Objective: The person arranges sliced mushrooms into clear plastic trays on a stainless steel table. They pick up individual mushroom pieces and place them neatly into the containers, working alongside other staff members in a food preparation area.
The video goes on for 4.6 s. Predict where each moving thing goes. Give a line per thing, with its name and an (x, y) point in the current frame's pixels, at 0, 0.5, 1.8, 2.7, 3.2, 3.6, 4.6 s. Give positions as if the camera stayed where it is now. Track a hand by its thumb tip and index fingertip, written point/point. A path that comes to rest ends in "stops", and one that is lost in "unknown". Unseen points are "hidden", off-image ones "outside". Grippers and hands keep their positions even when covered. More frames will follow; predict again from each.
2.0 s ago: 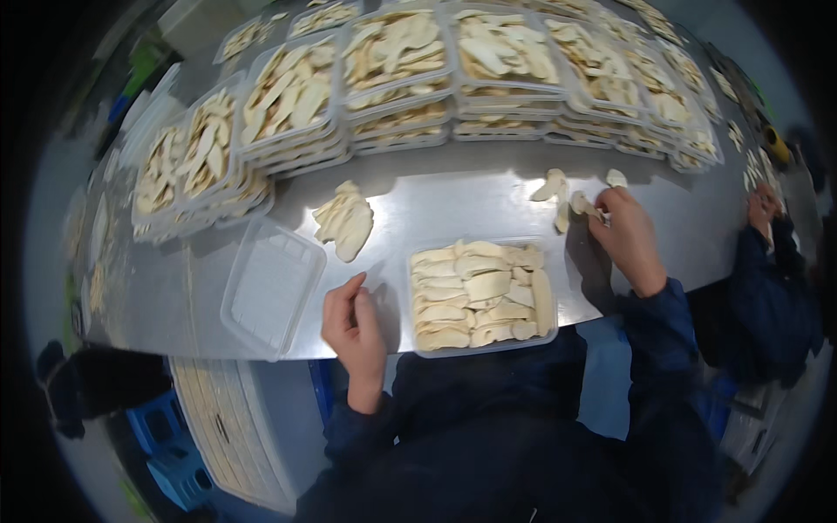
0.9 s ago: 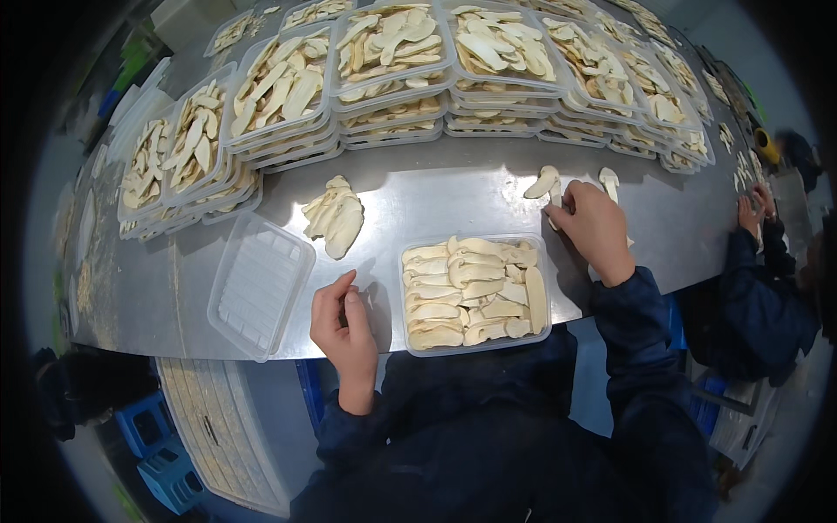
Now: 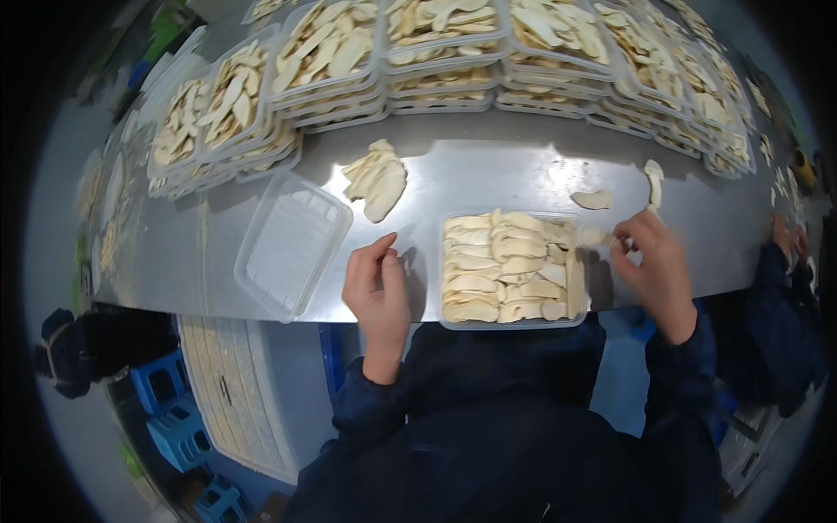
long slender mushroom slice: (591, 238) hidden (519, 260) (634, 258) (658, 256) (742, 233) (742, 233)
left hand: (384, 256)/(389, 239) (384, 255)/(389, 237) (385, 254)/(391, 237) (359, 252)/(361, 237) (357, 250)/(359, 235) (357, 250)/(358, 232) (359, 255)/(361, 240)
right hand: (617, 249)/(623, 235) (548, 264)/(549, 252) (544, 268)/(546, 255) (649, 263)/(638, 260) (677, 273)/(662, 276) (683, 268)/(672, 264) (737, 246)/(731, 246)

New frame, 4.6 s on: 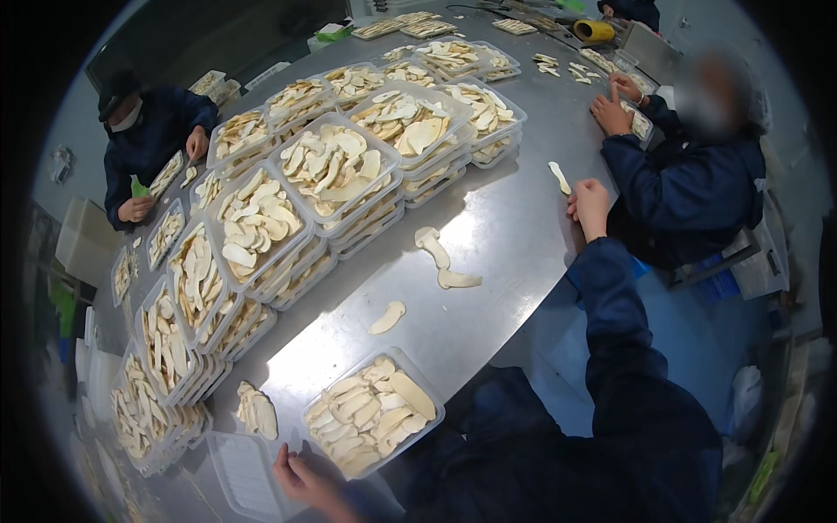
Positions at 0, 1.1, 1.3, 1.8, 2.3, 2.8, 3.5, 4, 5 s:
curved mushroom slice: (459, 280) (460, 299) (463, 295) (471, 318) (520, 216) (518, 171) stops
right hand: (572, 184)/(568, 189) (476, 305)/(472, 292) (479, 300)/(476, 291) (483, 315)/(478, 301) (533, 232)/(528, 239) (467, 239)/(477, 241) (462, 275)/(461, 271) (525, 204)/(523, 200) (565, 206)/(569, 203)

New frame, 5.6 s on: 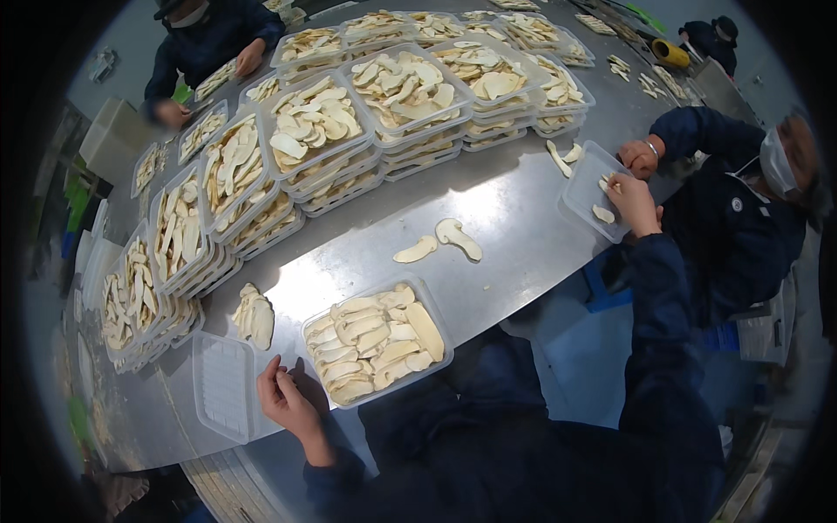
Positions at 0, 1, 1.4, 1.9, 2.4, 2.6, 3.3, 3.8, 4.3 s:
small narrow mushroom slice: hidden (549, 245) (498, 275) (506, 270) (398, 332) (402, 331) (415, 328) hidden hidden
small brown-edged mushroom slice: hidden (542, 250) (476, 290) (476, 290) (476, 290) (476, 290) (476, 290) (480, 290) (614, 182)
right hand: (613, 189)/(613, 184) (555, 238)/(557, 242) (512, 255)/(506, 244) (519, 277)/(521, 267) (417, 334)/(405, 323) (396, 332)/(383, 322) (467, 267)/(464, 251) (486, 297)/(491, 283) (625, 200)/(635, 191)

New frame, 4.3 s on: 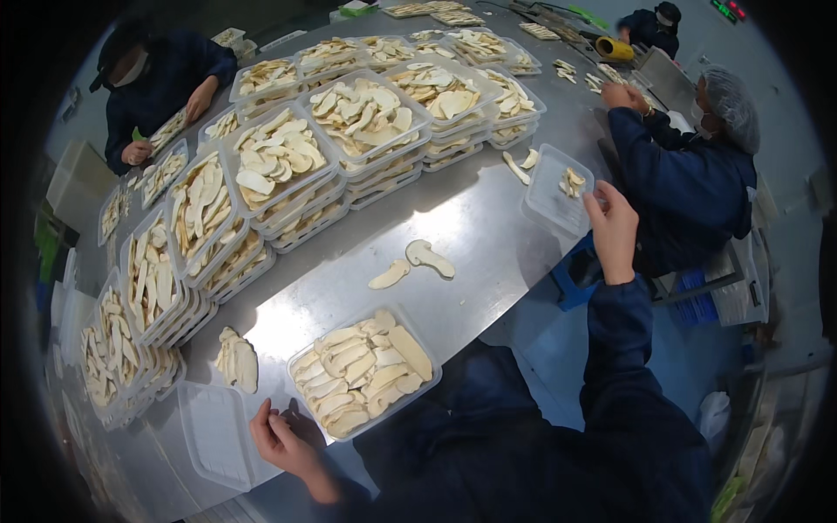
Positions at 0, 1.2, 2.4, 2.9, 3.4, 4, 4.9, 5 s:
long slender mushroom slice: (515, 167) (534, 158) hidden hidden hidden hidden hidden hidden
left hand: (270, 417)/(268, 401) (272, 414)/(271, 400) (266, 406)/(264, 391) (311, 437)/(316, 419) (393, 385)/(392, 373) (472, 507)/(446, 486) (492, 429)/(485, 428) (495, 420)/(489, 420)
right hand: (584, 198)/(593, 188) (535, 147)/(535, 147) (614, 295)/(610, 295) (579, 404)/(559, 408) (560, 431)/(580, 439) (587, 444)/(584, 449) (620, 452)/(613, 453) (622, 450)/(615, 452)

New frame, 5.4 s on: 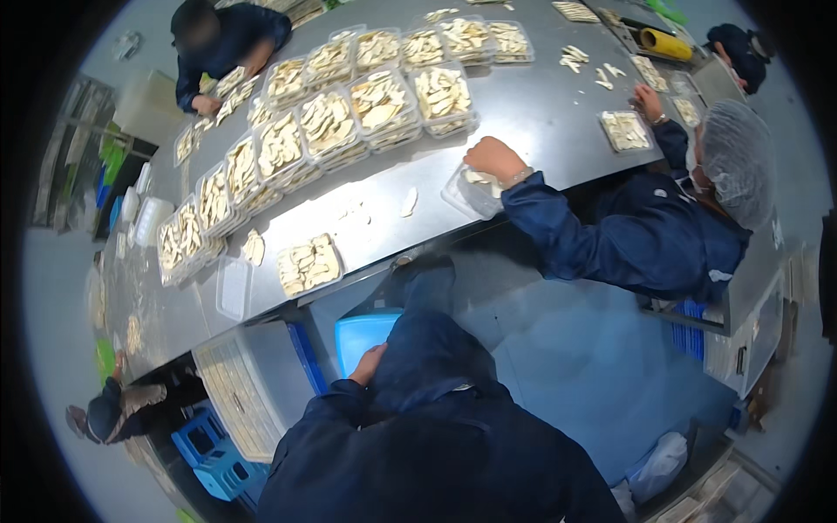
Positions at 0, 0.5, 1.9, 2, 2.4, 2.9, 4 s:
left hand: (384, 343)/(390, 346) (394, 356)/(397, 345) (384, 370)/(383, 362) (383, 372)/(382, 366) (382, 372)/(380, 369) (370, 382)/(367, 377) (410, 407)/(409, 404)
right hand: (530, 413)/(528, 411) (532, 412)/(528, 410) (524, 407)/(521, 407) (525, 406)/(522, 406) (526, 401)/(524, 401) (513, 390)/(510, 391) (529, 349)/(528, 351)

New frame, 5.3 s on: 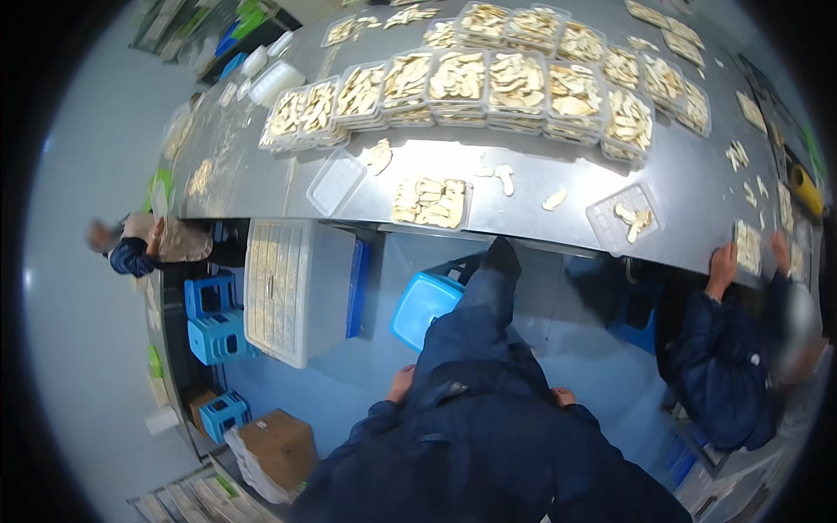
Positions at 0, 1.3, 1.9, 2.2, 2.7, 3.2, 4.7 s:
left hand: (416, 365)/(418, 365) (440, 373)/(441, 369) (423, 357)/(424, 354) (417, 356)/(419, 353) (491, 357)/(489, 321) (472, 293)/(482, 262) (478, 327)/(479, 325)
right hand: (549, 387)/(546, 390) (562, 410)/(561, 411) (542, 441)/(538, 443) (546, 440)/(540, 442) (533, 399)/(539, 389) (523, 365)/(547, 372) (577, 217)/(569, 194)

